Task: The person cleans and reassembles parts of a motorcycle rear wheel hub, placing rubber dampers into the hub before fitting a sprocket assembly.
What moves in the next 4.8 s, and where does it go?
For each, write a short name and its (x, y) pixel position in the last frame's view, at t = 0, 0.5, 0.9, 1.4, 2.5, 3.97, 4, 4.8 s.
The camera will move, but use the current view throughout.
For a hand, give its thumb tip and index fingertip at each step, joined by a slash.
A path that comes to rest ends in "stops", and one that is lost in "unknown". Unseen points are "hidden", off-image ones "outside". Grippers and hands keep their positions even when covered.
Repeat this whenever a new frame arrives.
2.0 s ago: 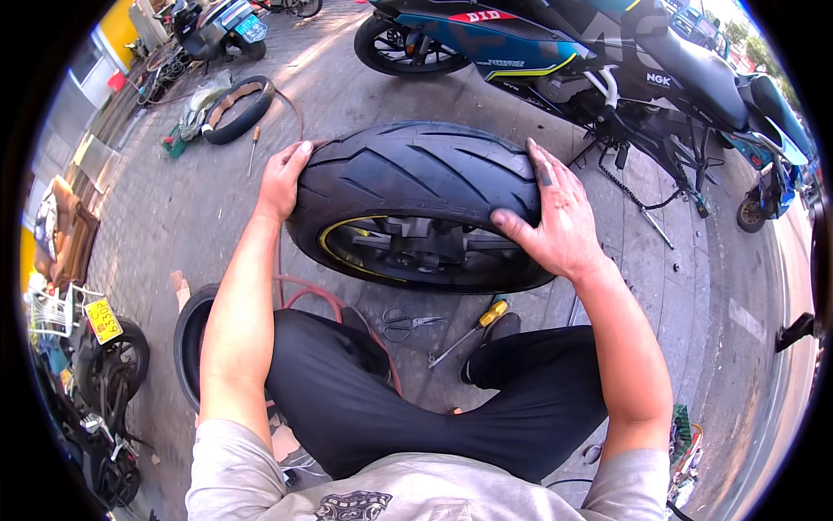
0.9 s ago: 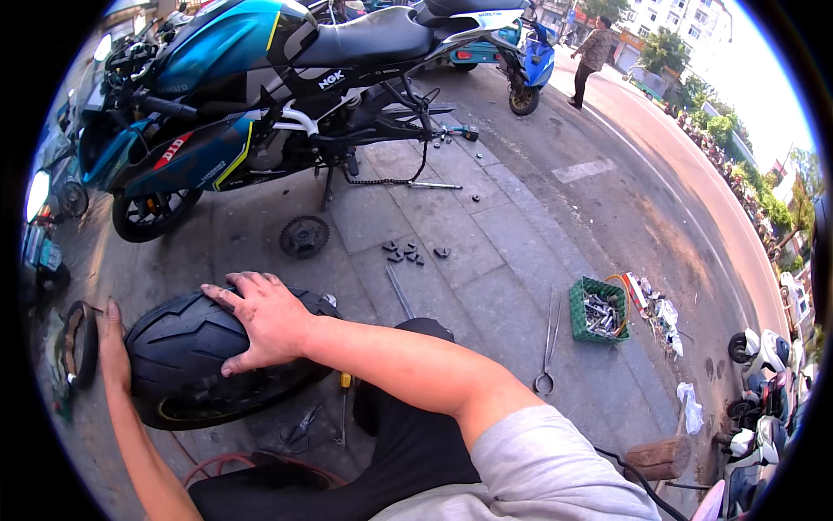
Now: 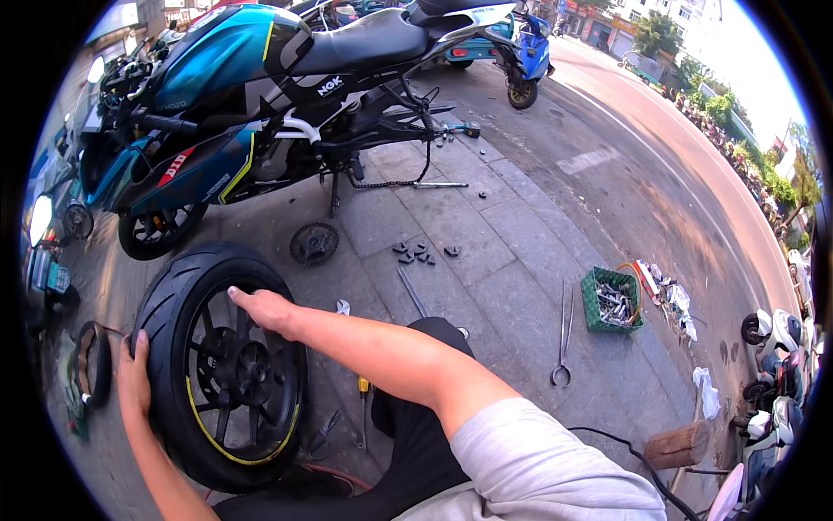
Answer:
motorcycle rear wheel with yellow rim stripe: (224, 367) (233, 363) (206, 342) (218, 340) (224, 338) (199, 383) (199, 385) (210, 378)
left hand: (139, 333)/(129, 328) (140, 353)/(159, 347) (128, 375)/(131, 350) (158, 358)/(159, 350) (159, 342)/(168, 335) (123, 373)/(115, 355) (119, 377)/(114, 361) (105, 415)/(101, 399)
right hand: (229, 289)/(246, 305) (180, 298)/(223, 312) (155, 297)/(187, 305) (175, 295)/(208, 302) (179, 320)/(220, 309) (310, 414)/(298, 426) (312, 419)/(296, 435) (290, 357)/(279, 381)

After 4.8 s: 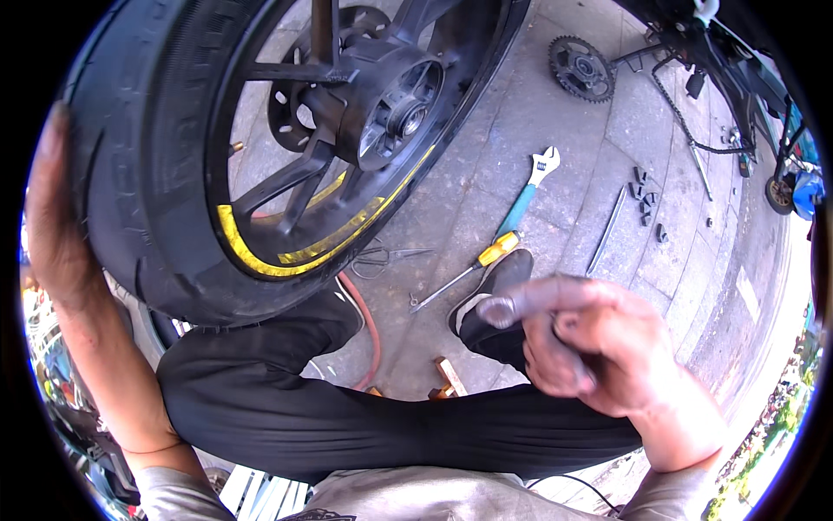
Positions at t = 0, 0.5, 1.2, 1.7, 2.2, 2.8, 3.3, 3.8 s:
motorcycle rear wheel with yellow rim stripe: (319, 111) (301, 120) (316, 102) (314, 101) (290, 101) (349, 72) (337, 70) (372, 75)
right hand: (570, 325)/(494, 319) (374, 198)/(335, 189) (269, 178)/(245, 143) (276, 177)/(265, 151) (261, 248)/(264, 237) (661, 229)/(665, 222) (587, 301)/(592, 299) (588, 339)/(603, 316)

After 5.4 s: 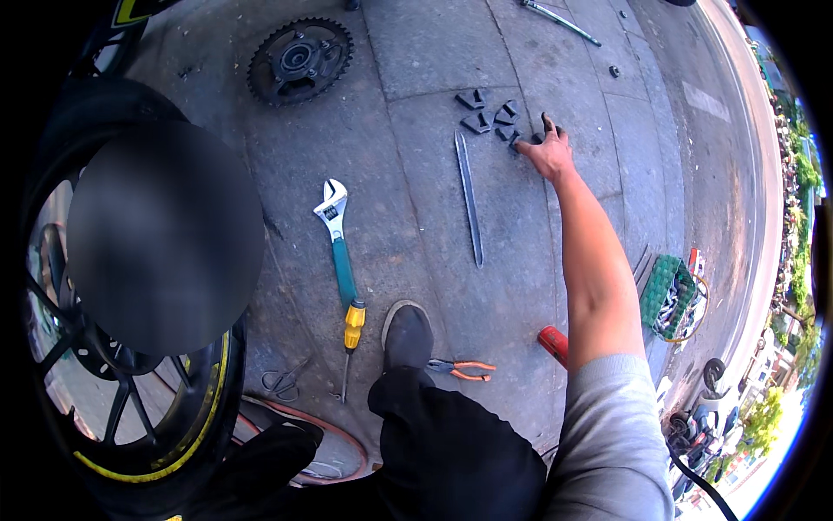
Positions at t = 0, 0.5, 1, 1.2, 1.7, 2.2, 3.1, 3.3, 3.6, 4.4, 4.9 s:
black rubber damper: (539, 137) (492, 133) (494, 166) (486, 164) (167, 282) (110, 309) (113, 288) (111, 279) (118, 291) (122, 288) (119, 285)
pair of black rubber dampers: (508, 125) (473, 136) (479, 186) (473, 192) (448, 214) stops
right hand: (517, 145)/(550, 114) (463, 147)/(482, 122) (481, 170)/(496, 158) (465, 167)/(484, 157) (182, 287)/(167, 252) (124, 288)/(101, 282) (128, 284)/(115, 256) (115, 271)/(128, 266) (124, 274)/(131, 285) (131, 288)/(137, 279) (133, 291)/(137, 264)

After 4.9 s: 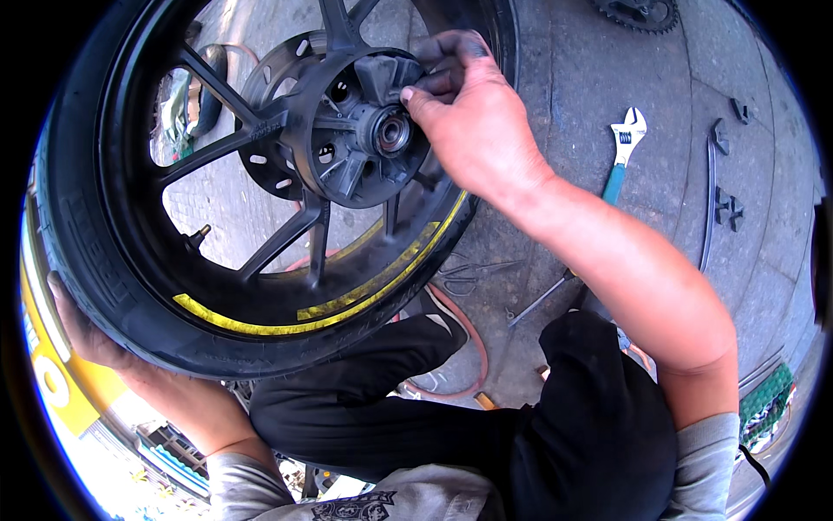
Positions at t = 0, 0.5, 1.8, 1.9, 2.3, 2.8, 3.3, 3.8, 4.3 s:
black rubber damper: (388, 76) (391, 79) (397, 79) (394, 87) (393, 94) (433, 84) (405, 89) (403, 90) (403, 82)
left hand: (55, 294)/(63, 250) (58, 296)/(55, 260) (73, 290)/(78, 251) (72, 292)/(77, 254) (69, 289)/(74, 252) (65, 286)/(72, 249) (69, 285)/(75, 247) (70, 283)/(78, 245) (68, 290)/(72, 250)
right hand: (407, 91)/(421, 68) (405, 90)/(423, 56) (423, 69)/(400, 39) (420, 69)/(397, 40) (426, 89)/(412, 60) (447, 87)/(453, 65) (416, 97)/(423, 89) (425, 89)/(429, 70) (439, 106)/(421, 77)

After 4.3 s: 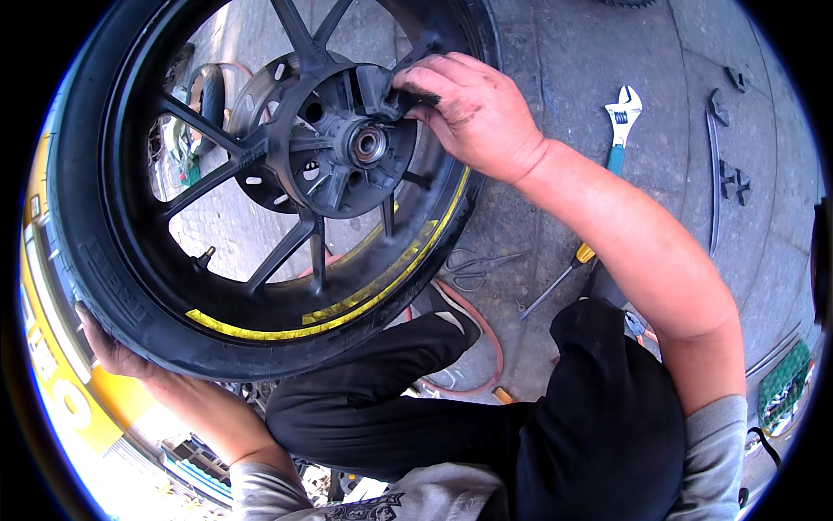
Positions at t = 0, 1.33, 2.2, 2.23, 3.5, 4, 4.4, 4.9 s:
motorcycle rear wheel with yellow rim stripe: (292, 154) (288, 152) (287, 154) (287, 153) (288, 149) (294, 152) (236, 204) (174, 302)
black rubber damper: (380, 89) (382, 98) (369, 93) (369, 95) (395, 89) (406, 92) (414, 89) (427, 77)
left hand: (86, 313)/(88, 276) (88, 308)/(92, 271) (87, 313)/(90, 277) (87, 313)/(90, 277) (91, 323)/(93, 281) (92, 321)/(91, 281) (83, 288)/(85, 221) (77, 293)/(69, 217)
right hand: (420, 107)/(395, 81) (403, 120)/(382, 90) (388, 106)/(379, 79) (389, 106)/(382, 75) (423, 112)/(396, 98) (425, 96)/(418, 66) (401, 84)/(428, 94) (402, 54)/(430, 69)

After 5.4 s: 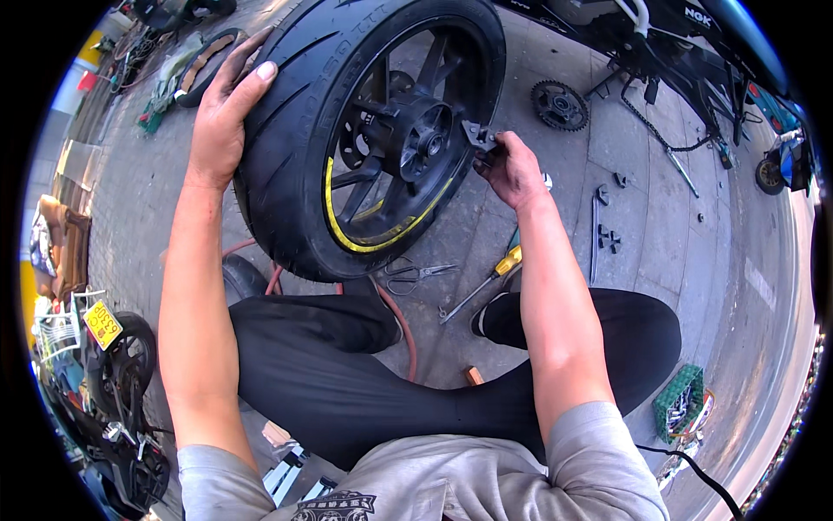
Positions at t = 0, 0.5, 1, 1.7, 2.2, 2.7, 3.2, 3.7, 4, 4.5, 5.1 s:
motorcycle rear wheel with yellow rim stripe: (371, 133) (368, 140) (353, 135) (347, 132) (347, 132) (349, 133) (349, 132) (346, 134) (351, 131) (356, 128) (351, 134)
black rubber damper: (479, 137) (442, 133) (405, 179) (371, 140) (378, 148) (373, 124) stops
left hand: (265, 65)/(271, 33) (255, 65)/(262, 34) (219, 65)/(233, 60) (198, 71)/(215, 69) (200, 69)/(216, 67) (208, 68)/(223, 64) (210, 71)/(223, 69) (207, 71)/(218, 68) (211, 68)/(221, 63) (208, 71)/(211, 78) (218, 67)/(223, 75)
right hand: (498, 129)/(482, 131) (464, 131)/(454, 126) (426, 176)/(418, 177) (392, 144)/(391, 145) (407, 145)/(404, 141) (393, 124)/(383, 106) (393, 128)/(393, 112) (395, 134)/(400, 120) (386, 170)/(399, 133) (380, 182)/(399, 137) (380, 192)/(387, 153)

